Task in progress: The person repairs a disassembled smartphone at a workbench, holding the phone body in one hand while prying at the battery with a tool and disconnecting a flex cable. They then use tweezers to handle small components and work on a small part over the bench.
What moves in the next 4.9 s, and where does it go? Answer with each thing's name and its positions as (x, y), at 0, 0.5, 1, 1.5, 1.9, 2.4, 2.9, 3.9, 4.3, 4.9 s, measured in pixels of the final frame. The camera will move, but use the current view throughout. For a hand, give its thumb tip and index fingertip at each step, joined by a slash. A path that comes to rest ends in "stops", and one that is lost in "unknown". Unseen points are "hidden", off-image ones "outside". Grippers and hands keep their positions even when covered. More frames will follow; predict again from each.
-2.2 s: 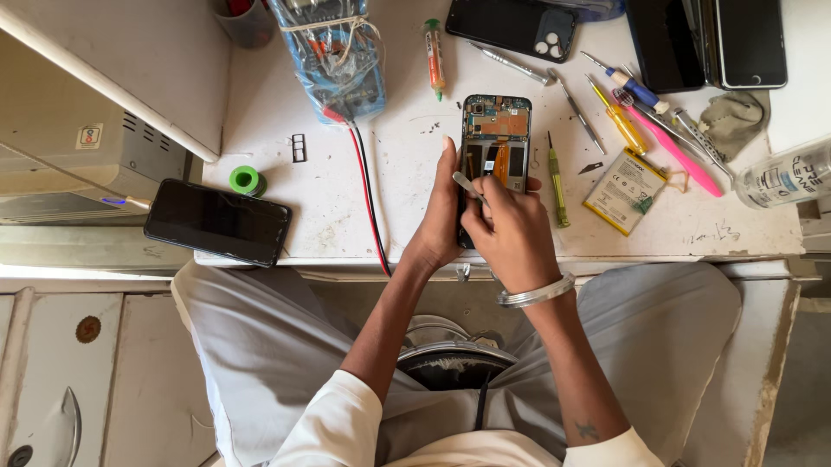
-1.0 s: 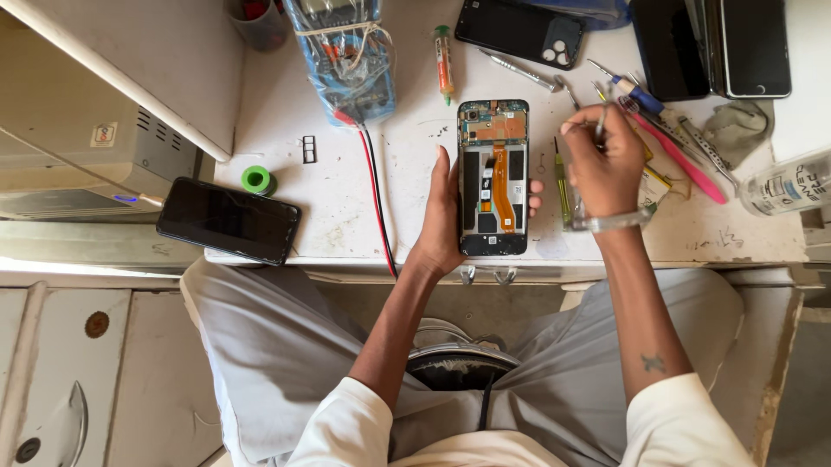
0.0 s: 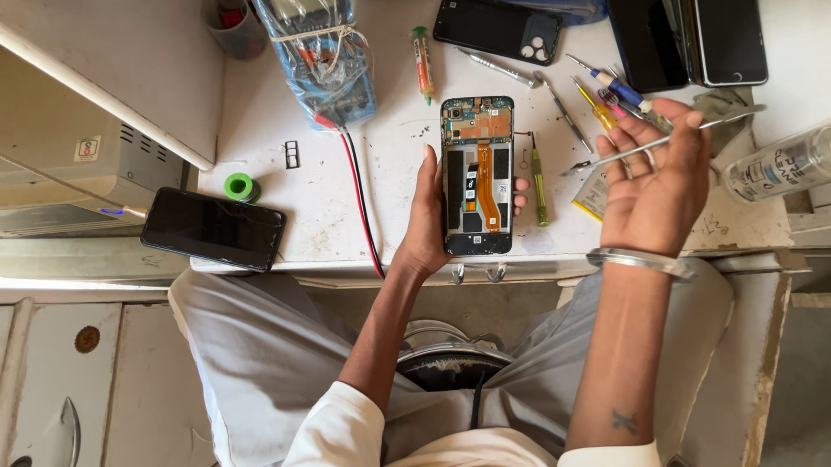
metal pry tool: (665, 139) (646, 143) (605, 138) (560, 155) (579, 211) (592, 212) (602, 187) (690, 149) (479, 199) (485, 211)
left hand: (425, 148)/(501, 152) (424, 148)/(502, 153) (423, 147)/(500, 149) (430, 147)/(508, 153) (434, 149)/(512, 159) (431, 149)/(511, 158) (433, 149)/(512, 157) (445, 151)/(516, 160) (439, 155)/(484, 165) (447, 152)/(489, 173)
right hand: (702, 118)/(663, 109) (697, 126)/(640, 114) (640, 124)/(608, 132) (609, 129)/(574, 139) (606, 133)/(576, 152) (592, 160)/(582, 180) (595, 188)/(608, 171) (664, 143)/(691, 152) (456, 179)/(476, 183) (465, 178)/(484, 196)

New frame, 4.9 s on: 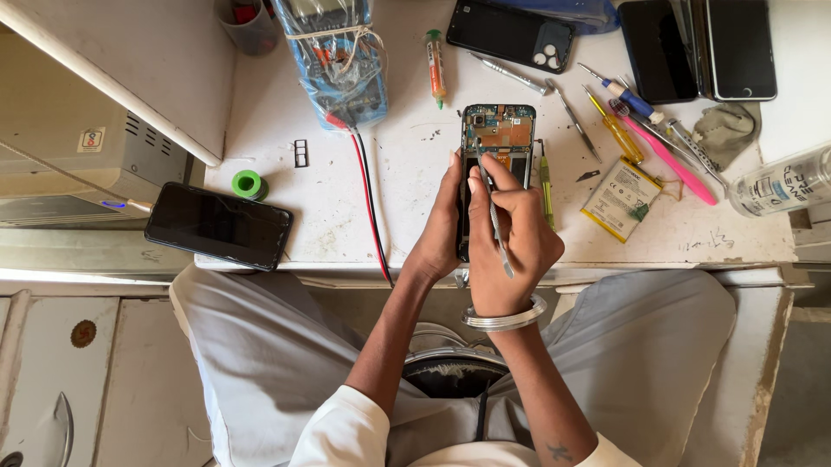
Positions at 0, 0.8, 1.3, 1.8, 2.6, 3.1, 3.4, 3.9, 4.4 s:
disassembled smartphone body: (496, 182) (493, 182) (491, 182) (485, 183) (482, 180) (482, 182) (486, 183) (483, 181) (479, 183)
metal pry tool: (493, 217) (475, 218) (469, 214) (461, 215) (450, 227) (481, 219) (501, 223) (465, 231) (452, 241)
left hand: (454, 156)/(495, 179) (446, 158)/(511, 169) (440, 156)/(512, 164) (430, 157)/(502, 157) (415, 161)/(497, 165) (420, 161)/(472, 148) (430, 159)/(478, 147) (435, 159)/(504, 170) (412, 164)/(497, 163)
right hand: (474, 183)/(492, 202) (458, 186)/(473, 204) (453, 186)/(465, 195) (443, 189)/(458, 186) (443, 197)/(444, 158) (452, 190)/(456, 151) (468, 186)/(470, 148) (443, 194)/(449, 150) (431, 201)/(446, 141)

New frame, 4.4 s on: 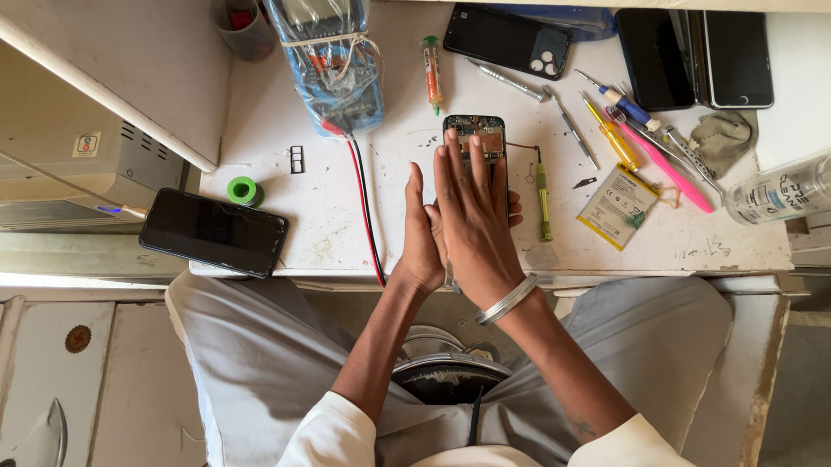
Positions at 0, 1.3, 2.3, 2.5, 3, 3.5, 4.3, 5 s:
disassembled smartphone body: (476, 188) (496, 224) (508, 235) (508, 239) (508, 245) stops
metal pry tool: (449, 246) (631, 183) (628, 156) (623, 156) (635, 159) (629, 160) (606, 154) (623, 142)
left hand: (409, 170)/(495, 169) (485, 183)/(503, 173) (517, 198)/(534, 187) (518, 204)/(536, 189) (520, 212)/(537, 200) (521, 216)/(534, 208) stops
right hand: (428, 207)/(443, 147) (648, 174)/(633, 175) (594, 153)/(584, 151) (589, 154)/(578, 155) (601, 159)/(593, 159) (602, 160)/(591, 160) (601, 152)/(589, 153) (599, 148)/(585, 146)

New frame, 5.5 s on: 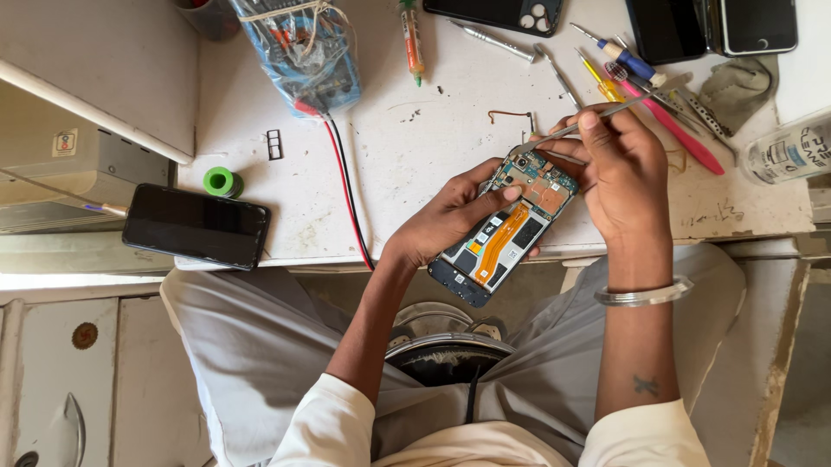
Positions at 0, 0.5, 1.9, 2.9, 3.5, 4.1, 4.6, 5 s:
metal pry tool: (592, 121) (625, 93) (597, 105) (519, 149) (543, 121) (520, 134) (525, 127) (519, 132)
left hand: (518, 189)/(530, 183) (517, 190)/(534, 180) (521, 189)/(534, 182) (519, 181)/(532, 179) (521, 183)/(534, 175) stops
right hand: (591, 115)/(576, 118) (593, 106)/(582, 111) (614, 89)/(592, 102) (525, 165)/(534, 146) (532, 159)/(544, 149) (525, 157)/(535, 145) (526, 155)/(536, 144) (523, 160)/(533, 151)

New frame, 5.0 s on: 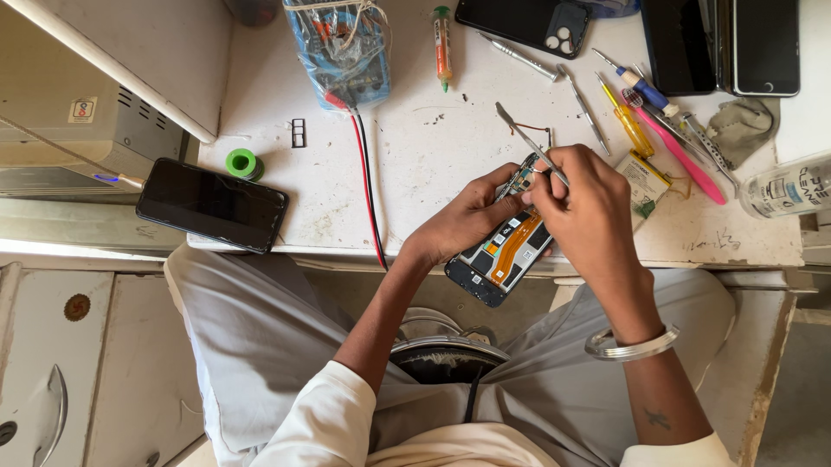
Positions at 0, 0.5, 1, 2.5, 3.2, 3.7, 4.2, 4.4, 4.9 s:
disassembled smartphone body: (514, 228) (514, 230) (513, 230) (511, 230) (508, 222) (501, 204) (503, 215) stops
metal pry tool: (534, 147) (540, 154) (529, 154) (547, 143) (573, 144) (542, 213) stops
left hand: (532, 195)/(544, 184) (534, 195)/(546, 186) (532, 199)/(544, 186) (531, 196)/(543, 193) (506, 168)/(517, 185) (478, 157)/(496, 164) (467, 156)/(485, 159) stops
right hand: (535, 174)/(545, 166) (539, 180)/(547, 170) (533, 180)/(546, 171) (545, 169)/(546, 164) (559, 147)/(563, 147) (516, 230)/(522, 228) (523, 238)/(525, 233) stops

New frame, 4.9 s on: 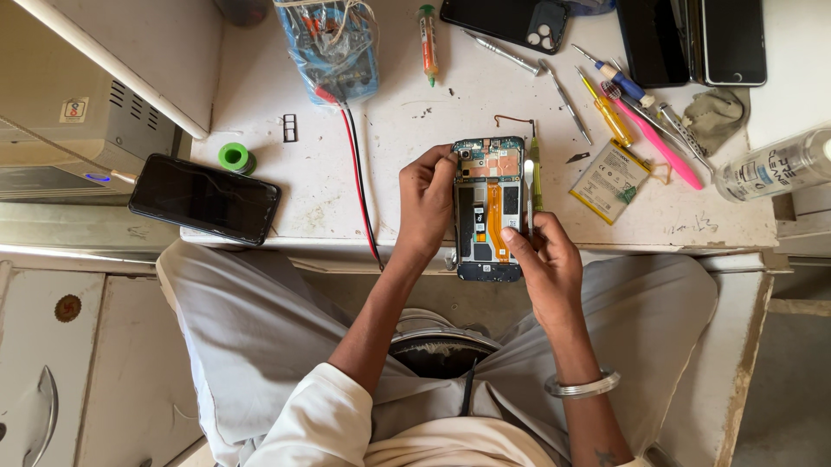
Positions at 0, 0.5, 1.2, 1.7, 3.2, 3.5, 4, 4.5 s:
disassembled smartphone body: (490, 209) (490, 209) (486, 215) (486, 213) (481, 214) (481, 214) (480, 215) (465, 217)
left hand: (453, 155)/(472, 160) (452, 156)/(470, 140) (446, 163)/(461, 153) (448, 160)/(461, 155) (450, 162)/(459, 155) (456, 164)/(460, 155) (460, 165)/(461, 159) (446, 165)/(443, 164)
right hand: (508, 233)/(512, 226) (508, 232)/(513, 227) (508, 237)/(511, 230) (507, 237)/(511, 230) (502, 237)/(507, 232) (504, 237)/(508, 233) (501, 239)/(506, 233) (488, 239)/(495, 237)

